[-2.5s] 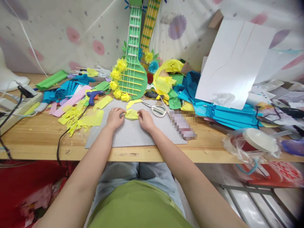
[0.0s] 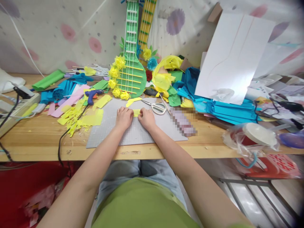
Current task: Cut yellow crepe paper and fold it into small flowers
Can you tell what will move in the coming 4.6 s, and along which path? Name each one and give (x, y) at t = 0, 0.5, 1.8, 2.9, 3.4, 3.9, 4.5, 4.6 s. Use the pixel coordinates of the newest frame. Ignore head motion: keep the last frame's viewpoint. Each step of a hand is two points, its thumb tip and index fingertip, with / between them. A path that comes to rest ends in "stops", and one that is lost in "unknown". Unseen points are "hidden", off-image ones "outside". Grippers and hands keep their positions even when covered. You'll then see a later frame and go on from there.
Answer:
left hand: (132, 114)/(134, 115) (134, 115)/(133, 115) (131, 113)/(132, 109) (126, 115)/(125, 107) (130, 112)/(131, 107) (132, 116)/(134, 111) stops
right hand: (141, 115)/(140, 113) (139, 115)/(140, 114) (145, 114)/(143, 111) (144, 111)/(142, 110) (143, 113)/(141, 109) (144, 115)/(140, 111) (142, 115)/(143, 108) (143, 115)/(143, 108)

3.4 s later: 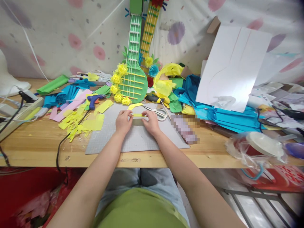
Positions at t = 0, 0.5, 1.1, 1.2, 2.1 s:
left hand: (131, 118)/(133, 113) (133, 122)/(135, 117) (134, 121)/(134, 118) stops

